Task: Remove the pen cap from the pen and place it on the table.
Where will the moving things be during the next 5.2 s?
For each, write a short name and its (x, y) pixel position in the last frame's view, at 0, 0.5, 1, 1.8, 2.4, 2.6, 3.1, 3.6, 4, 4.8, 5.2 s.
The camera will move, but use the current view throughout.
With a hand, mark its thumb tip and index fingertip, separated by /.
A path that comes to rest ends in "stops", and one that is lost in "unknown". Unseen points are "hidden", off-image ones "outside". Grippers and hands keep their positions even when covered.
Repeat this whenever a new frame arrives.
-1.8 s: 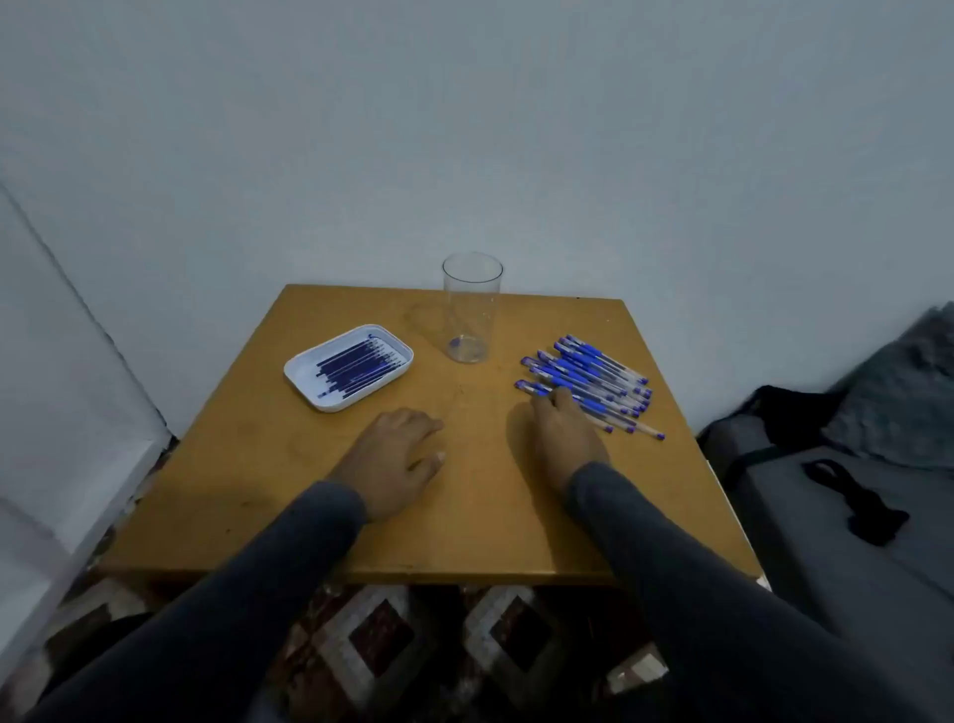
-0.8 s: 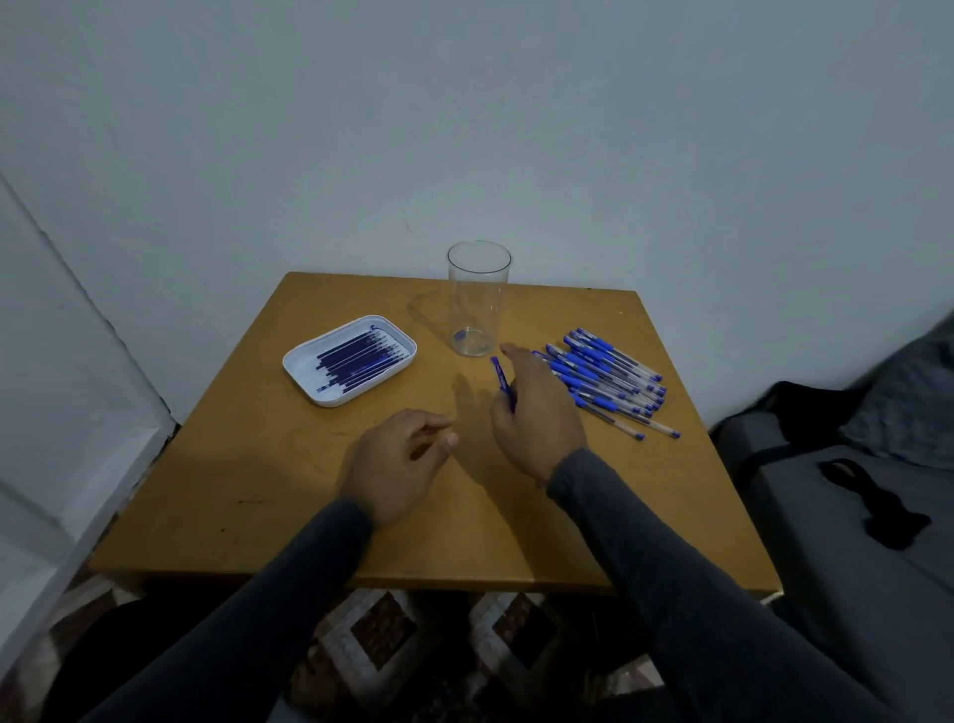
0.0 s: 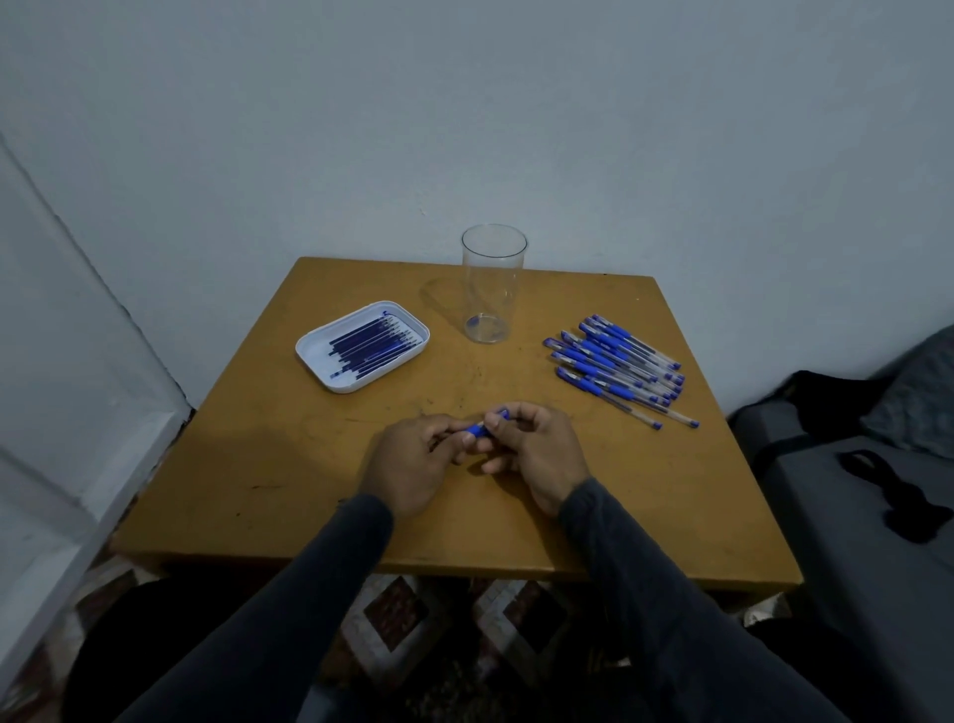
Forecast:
blue gel pen: (468, 434) (460, 437) (434, 432) (446, 443) (445, 445) (444, 443) (443, 442) (442, 438) (436, 427) stops
blue and clear pen cap: (498, 416) (506, 420) (511, 415) (482, 389) stops
small metal pen tip: hidden hidden (471, 410) (480, 431) (480, 431) (485, 426) (479, 428) (477, 423) (494, 405) (478, 413) (478, 415)
left hand: (465, 433)/(478, 426) (463, 434)/(475, 427) (444, 428)/(446, 408) (454, 443)/(457, 418) (454, 440)/(456, 420) (454, 440)/(455, 419) (454, 439)/(453, 418) (451, 437)/(450, 416) (444, 424)/(440, 403) stops
right hand: (490, 416)/(484, 416) (502, 418)/(494, 418) (509, 410)/(514, 405) (488, 413)/(491, 439) (481, 419)/(484, 429) (491, 437)/(481, 413) (486, 421)/(482, 425) (479, 417)/(477, 413) (496, 407)/(493, 404) (483, 409)/(483, 397) (477, 397)/(467, 402)

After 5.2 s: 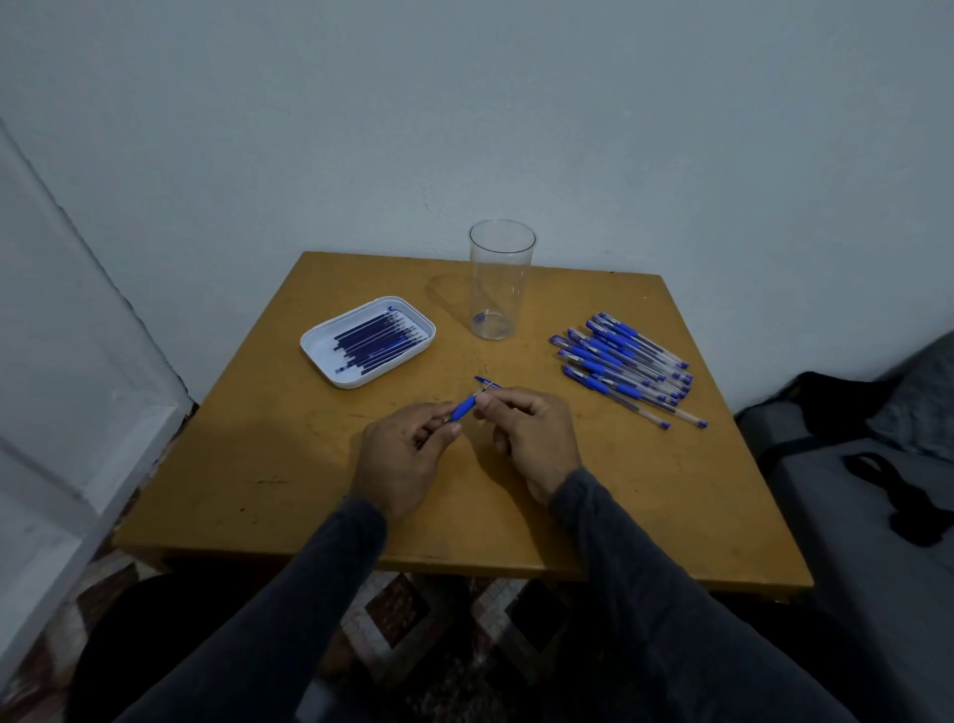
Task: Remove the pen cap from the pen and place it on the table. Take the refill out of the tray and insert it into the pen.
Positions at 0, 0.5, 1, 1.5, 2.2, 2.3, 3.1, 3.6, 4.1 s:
blue gel pen: (447, 419) (448, 423) (447, 424) (440, 419) (287, 371) (283, 373) (306, 374) (409, 403) (451, 423)
blue ink refill: hidden (516, 378) (547, 467) (549, 492) stops
blue ink refill: hidden hidden hidden hidden hidden hidden (356, 336) (487, 342) (534, 371)
left hand: (455, 424)/(454, 398) (455, 426)/(454, 408) (454, 423)/(453, 406) (446, 417)/(445, 401) (294, 368)/(293, 366) (291, 370)/(290, 368) (310, 369)/(308, 351) (415, 404)/(422, 385) (457, 426)/(462, 400)
right hand: (485, 394)/(475, 399) (560, 350)/(548, 357) (542, 417)/(540, 418) (536, 406)/(540, 408) (372, 348)/(362, 349) (360, 356)/(353, 352) (367, 331)/(354, 335) (462, 368)/(453, 371) (519, 376)/(511, 384)

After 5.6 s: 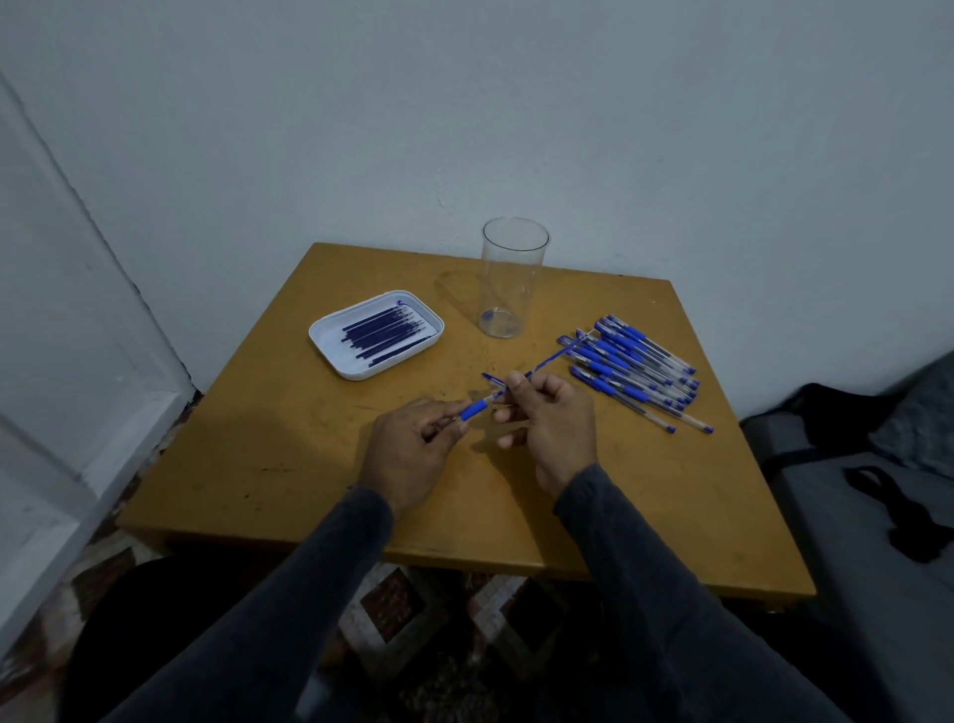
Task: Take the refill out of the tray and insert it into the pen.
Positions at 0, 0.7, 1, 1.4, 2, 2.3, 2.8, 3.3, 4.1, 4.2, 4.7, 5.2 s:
blue and clear pen cap: (493, 380) (493, 380) (493, 380) (493, 380) (493, 380) (493, 380) (493, 380) (493, 380) (493, 380) (493, 380) (499, 385) (512, 365)
small metal pen tip: hidden hidden hidden (490, 412) (497, 409) (525, 390) (500, 407) (501, 408) (496, 414) (485, 393) stops
blue ink refill: (538, 368) (540, 371) (527, 380) (486, 402) (455, 420) (456, 420) hidden hidden hidden hidden hidden hidden
right hand: (515, 374)/(507, 386) (516, 382)/(507, 390) (491, 390)/(491, 402) (522, 358)/(510, 397) (504, 404)/(500, 401) (528, 393)/(523, 388) (506, 401)/(501, 404) (497, 382)/(507, 425) (496, 407)/(497, 415) (493, 384)/(494, 392) (510, 387)/(506, 382) (511, 371)/(502, 370)

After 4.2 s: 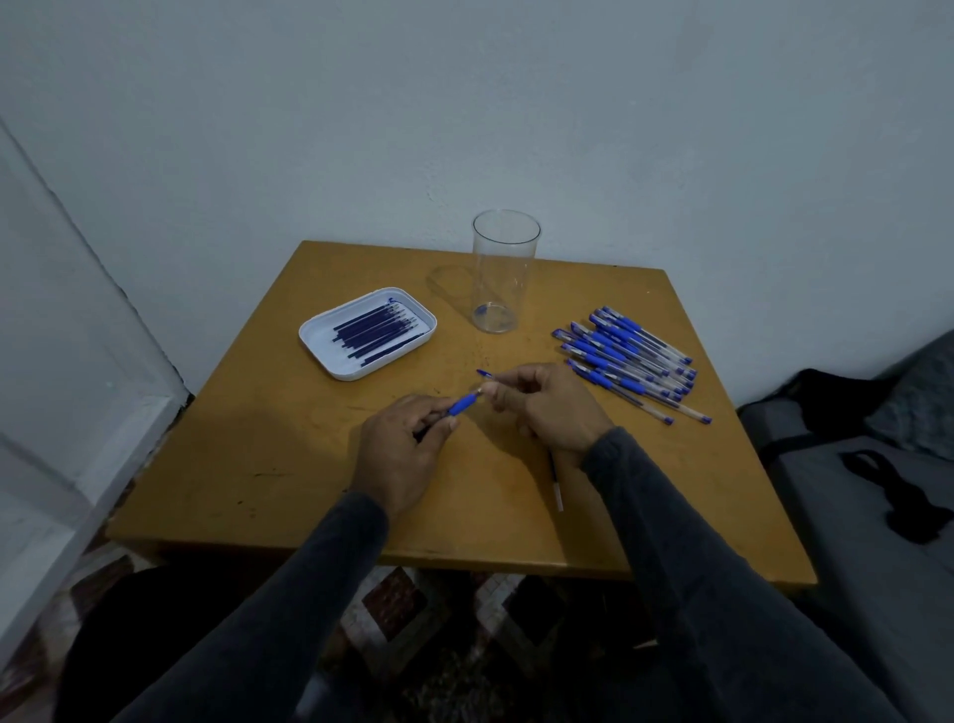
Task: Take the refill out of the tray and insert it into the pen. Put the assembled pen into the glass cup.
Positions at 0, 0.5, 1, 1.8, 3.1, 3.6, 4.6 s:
blue gel pen: (446, 413) (441, 408) (444, 409) (450, 415) (523, 209) (496, 277) (500, 274)
blue and clear pen cap: (486, 374) (494, 382) (506, 362) (495, 390) (546, 173) (503, 239) (513, 234)
left hand: (451, 417)/(454, 397) (443, 410)/(446, 388) (446, 413)/(448, 390) (451, 419)/(459, 396) (495, 379)/(491, 348) stops
right hand: (487, 382)/(489, 389) (505, 383)/(501, 378) (505, 367)/(496, 367) (487, 394)/(494, 381) (540, 187)/(542, 165) (504, 221)/(506, 229) (586, 371)/(587, 351)

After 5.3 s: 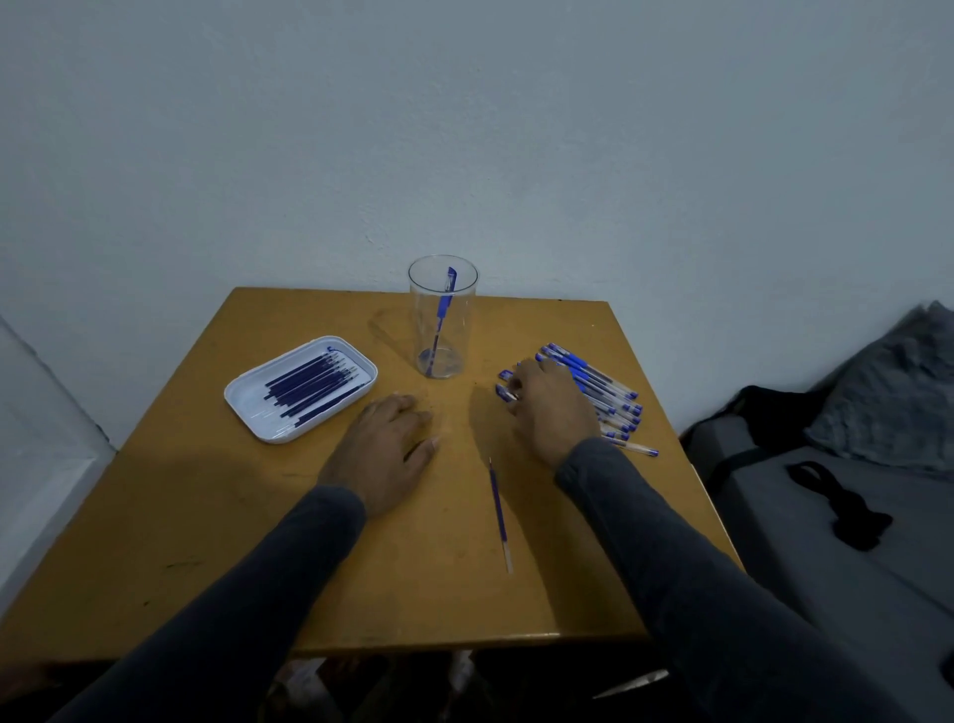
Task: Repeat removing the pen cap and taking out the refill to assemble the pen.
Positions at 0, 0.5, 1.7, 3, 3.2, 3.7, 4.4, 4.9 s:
blue gel pen: (522, 402) (452, 479) (387, 510) (367, 510) (369, 513) (370, 517) (371, 515) (366, 510)
blue and clear pen cap: (505, 394) (451, 396) (436, 465) (414, 469) stops
left hand: (437, 435)/(430, 406) (406, 430)/(414, 448) (412, 478)/(420, 495) (398, 483)/(397, 457) (401, 486)/(400, 458) (402, 488)/(401, 467) (401, 486)/(400, 466) (393, 480)/(394, 462)
right hand: (512, 397)/(513, 379) (443, 403)/(453, 404) (433, 460)/(425, 458) (448, 445)/(433, 450) (422, 445)/(430, 469) (428, 454)/(436, 467) (430, 452)/(434, 468) (449, 442)/(445, 441)

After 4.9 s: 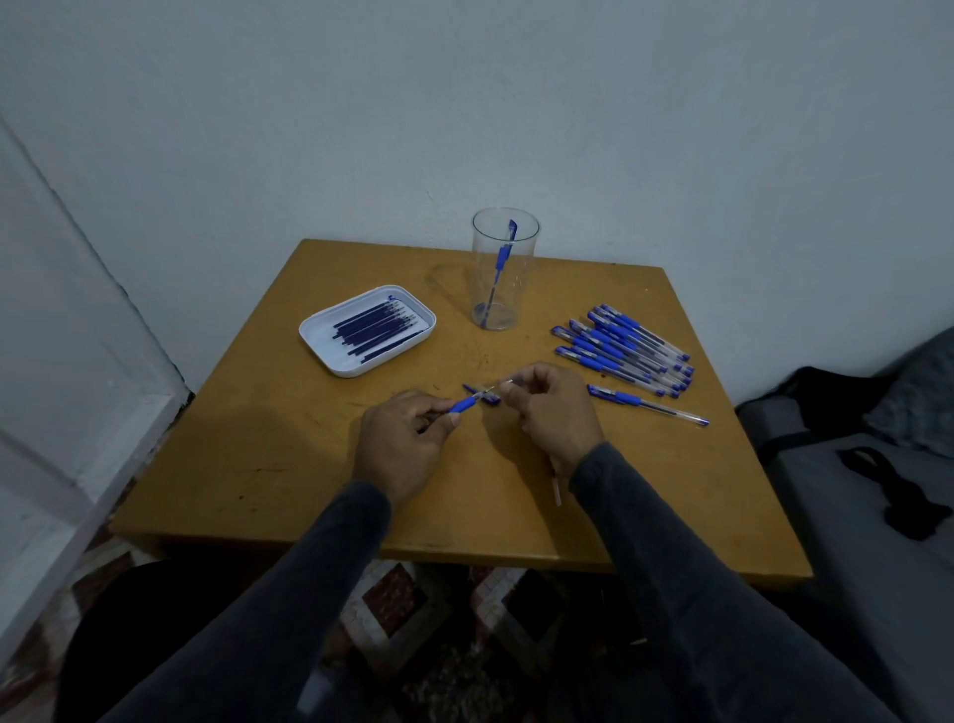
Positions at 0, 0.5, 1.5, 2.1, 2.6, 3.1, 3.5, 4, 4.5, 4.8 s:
blue gel pen: (446, 413) (438, 407) (450, 410) (449, 412) (449, 412) (444, 406) (341, 369) (284, 377) (287, 379) (299, 378)
small metal pen tip: (505, 385) (477, 419) (478, 419) (478, 419) (478, 419) (478, 419) hidden hidden hidden hidden
blue ink refill: (556, 487) (556, 487) (556, 487) (556, 487) (546, 423) (545, 418) hidden hidden hidden hidden
blue ink refill: hidden hidden (541, 368) (560, 409) (548, 421) (548, 415) hidden hidden hidden hidden
blue ink refill: hidden hidden hidden hidden hidden hidden hidden hidden (373, 352) (359, 334)
left hand: (452, 413)/(453, 398) (445, 407)/(443, 389) (456, 411)/(457, 393) (456, 412)/(457, 393) (456, 411)/(456, 391) (452, 406)/(451, 386) (347, 369)/(349, 361) (289, 375)/(288, 365) (290, 377)/(292, 365) (304, 375)/(303, 362)
right hand: (505, 382)/(501, 382) (475, 412)/(481, 402) (587, 332)/(572, 336) (555, 406)/(555, 410) (542, 413)/(549, 416) (537, 403)/(550, 410) (433, 343)/(427, 346) (382, 357)/(373, 353) (380, 349)/(381, 347) (369, 334)/(357, 329)

